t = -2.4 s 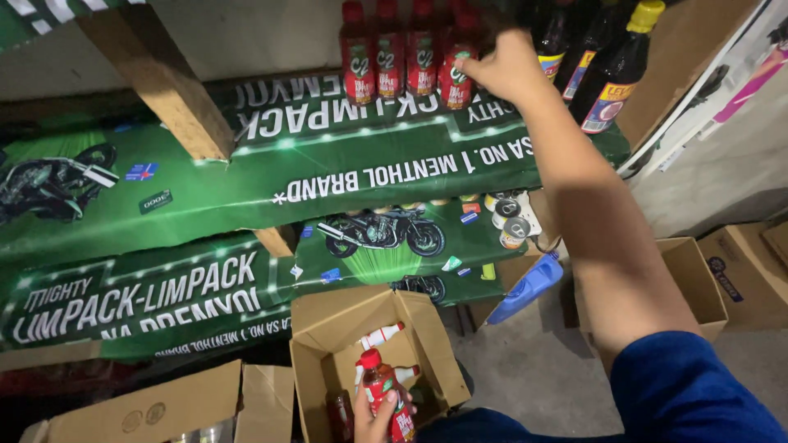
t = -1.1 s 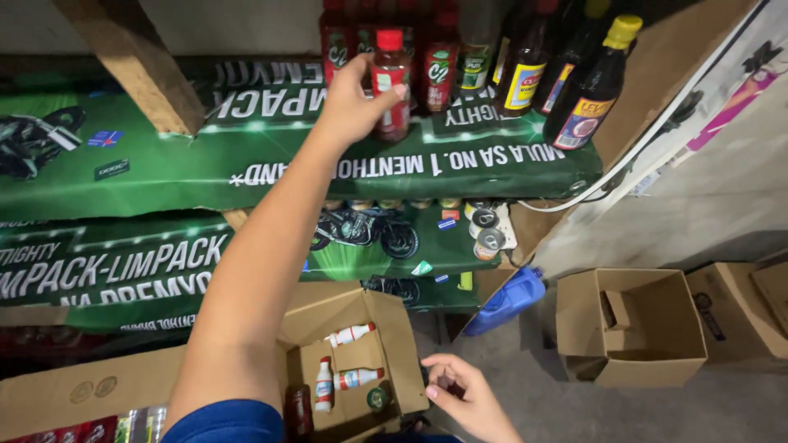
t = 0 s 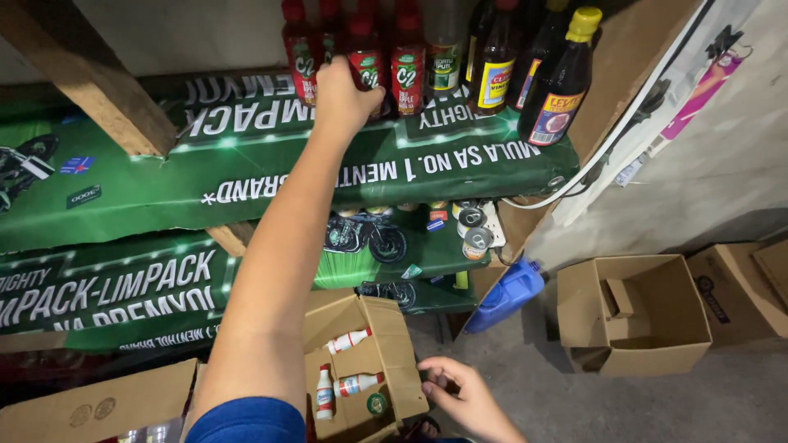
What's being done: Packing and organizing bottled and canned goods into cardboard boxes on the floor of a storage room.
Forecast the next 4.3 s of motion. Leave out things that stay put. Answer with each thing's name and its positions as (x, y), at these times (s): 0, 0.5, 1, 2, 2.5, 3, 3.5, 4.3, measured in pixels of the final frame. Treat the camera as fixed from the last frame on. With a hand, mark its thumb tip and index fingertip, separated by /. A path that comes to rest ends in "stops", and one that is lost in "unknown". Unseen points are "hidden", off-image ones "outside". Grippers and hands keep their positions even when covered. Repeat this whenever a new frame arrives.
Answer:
red C2 tea bottle: (307, 416) (307, 416) (307, 416) (307, 416) (307, 433) (287, 373) (341, 347) (322, 83)
left hand: (378, 91)/(352, 68) (387, 92)/(358, 63) (400, 382)/(404, 345) outside outside (276, 413)/(280, 400) (351, 364)/(341, 338) (348, 107)/(305, 82)
right hand: (425, 388)/(420, 372) (425, 387)/(420, 368) (415, 345)/(388, 337) (302, 414)/(300, 398) (300, 419)/(301, 390) (304, 381)/(309, 370) (359, 380)/(366, 360) (414, 332)/(415, 318)

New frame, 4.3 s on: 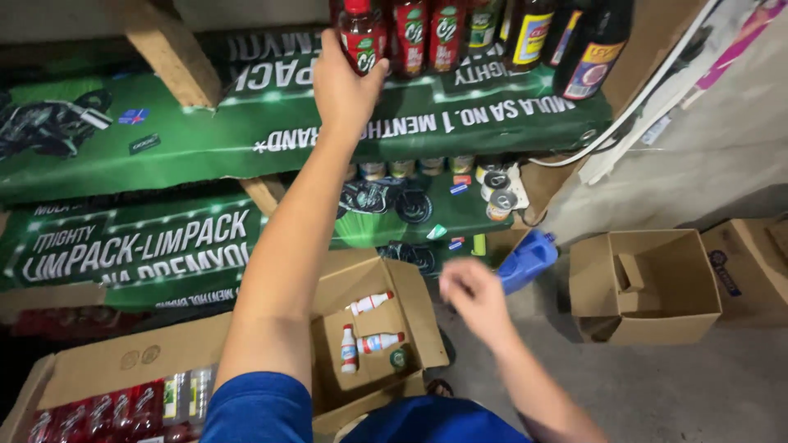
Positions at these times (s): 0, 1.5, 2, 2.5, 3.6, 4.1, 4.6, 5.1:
square open cardboard box: (363, 338) (363, 338) (363, 338) (363, 338) (370, 312) (374, 315) (382, 318) (399, 306)
small white bottle with red cap: (380, 342) (380, 342) (383, 340) (386, 337) (387, 320) stops
small jar with green lid: (400, 358) (400, 358) (400, 358) hidden (420, 335) (415, 330) (410, 326) (410, 326)
right hand: (444, 284)/(444, 271) (407, 119)/(400, 121) (371, 342)/(378, 340) (389, 344)/(386, 335) (396, 325)/(395, 320) (405, 339)/(409, 330) (422, 318)/(436, 303) (446, 312)/(453, 316)

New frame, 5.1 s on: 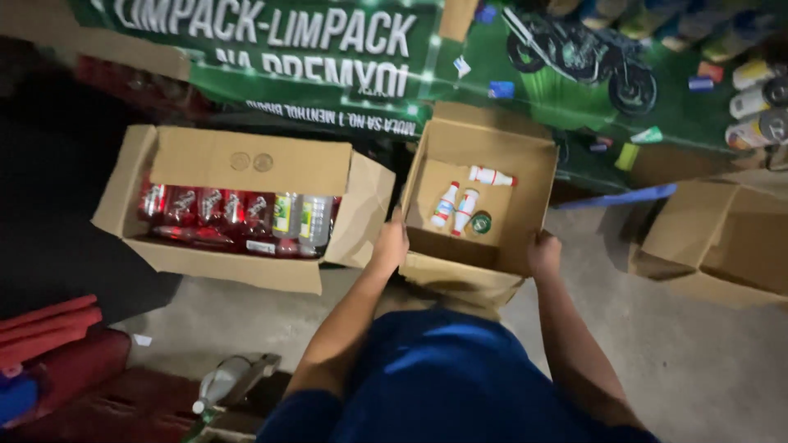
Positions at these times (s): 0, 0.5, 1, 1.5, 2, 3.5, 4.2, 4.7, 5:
square open cardboard box: (478, 201) (471, 203) (448, 204) stops
long cardboard box of drinks: (240, 207) (240, 207) (240, 207) (240, 207) (169, 158) (221, 174) stops
red Sting drink bottle: hidden hidden hidden hidden hidden (204, 173) (181, 189) (149, 194) (191, 220)
red Sting drink bottle: hidden hidden hidden hidden hidden (227, 175) (197, 198) (248, 244) (274, 274)
left hand: (402, 225)/(401, 211) (395, 225)/(389, 214) (234, 230)/(232, 224) (138, 194)/(135, 183) (147, 163)/(142, 134) (238, 157)/(232, 138) (196, 203)/(213, 183) (137, 146)/(164, 160) (200, 181)/(212, 191)
right hand: (531, 228)/(534, 234) (524, 227)/(531, 227) (374, 225)/(384, 196) (287, 191)/(275, 135) (298, 111)/(329, 101) (211, 152)/(246, 146) (191, 204)/(201, 189) (264, 223)/(265, 212) (301, 251)/(287, 247)

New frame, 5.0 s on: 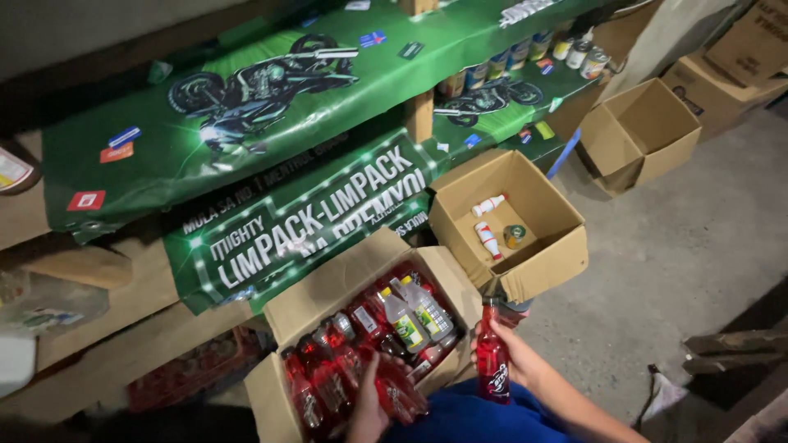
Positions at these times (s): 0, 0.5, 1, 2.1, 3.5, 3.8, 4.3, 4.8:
red Sting drink bottle: (394, 386) (455, 367) (493, 370) (219, 285) (25, 83) outside stops
red Sting drink bottle: (491, 357) (523, 354) (543, 351) (431, 361) (428, 359) (429, 353) (345, 254) (116, 164)
left hand: (372, 352)/(384, 354) (449, 361)/(438, 341) (492, 374)/(471, 352) (264, 289)/(236, 270) (54, 74)/(40, 61) (82, 106)/(24, 72) (329, 285)/(313, 251) (84, 174)/(60, 151)
right hand: (491, 320)/(477, 331) (523, 323)/(505, 328) (538, 330)/(526, 341) (424, 359)/(413, 333) (419, 345)/(416, 323) (419, 337)/(415, 315) (343, 256)/(332, 237) (88, 162)/(75, 132)

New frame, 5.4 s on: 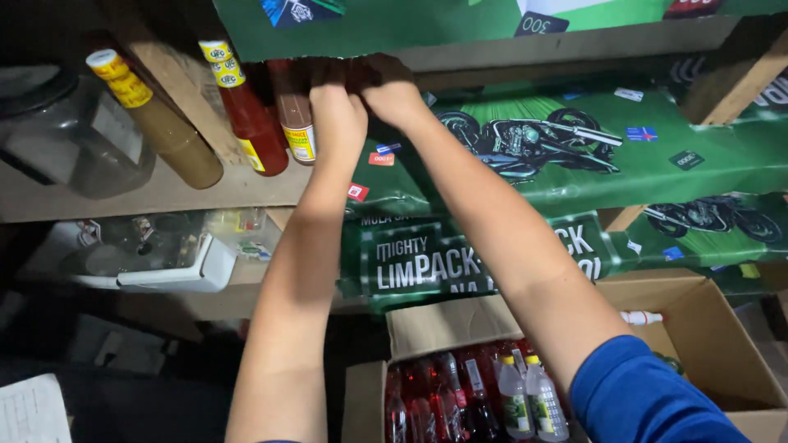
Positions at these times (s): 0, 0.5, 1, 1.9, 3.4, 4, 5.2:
red Sting drink bottle: (355, 76) (363, 86) (355, 103) stops
left hand: (350, 93)/(351, 66) (350, 91)/(347, 52) (391, 280)/(388, 245) outside outside outside/(498, 442) (468, 424)/(450, 387)
right hand: (358, 79)/(358, 64) (352, 79)/(366, 82) (438, 255)/(442, 252) outside outside outside outside

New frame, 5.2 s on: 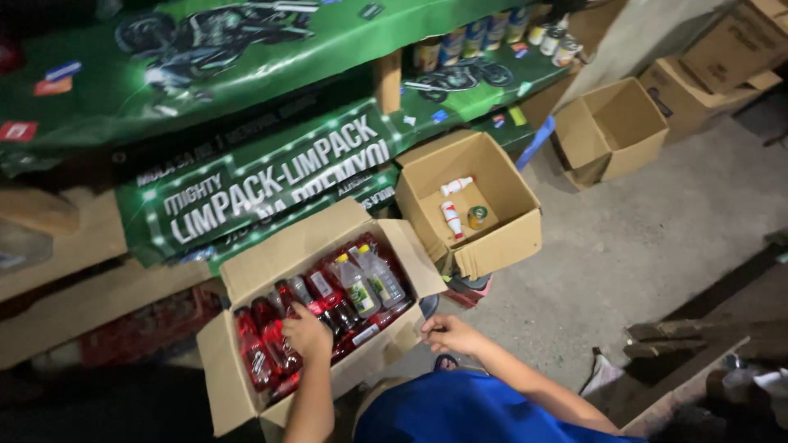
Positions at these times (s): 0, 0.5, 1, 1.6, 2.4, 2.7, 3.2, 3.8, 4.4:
red Sting drink bottle: (297, 316) (289, 321) (291, 316) (395, 300) (332, 320) (335, 316) (340, 270) (301, 274) (161, 243)
left hand: (318, 324)/(291, 301) (314, 313)/(270, 302) (309, 314)/(277, 311) (393, 317)/(375, 287) (337, 332)/(323, 306) (343, 333)/(324, 314) (343, 296)/(328, 282) (313, 291)/(301, 278) (206, 260)/(188, 233)
right hand: (427, 335)/(423, 332) (430, 332)/(425, 327) (427, 327)/(421, 323) (392, 313)/(392, 289) (358, 308)/(346, 302) (353, 312)/(346, 304) (353, 286)/(338, 275) (328, 280)/(311, 261) (215, 259)/(205, 214)

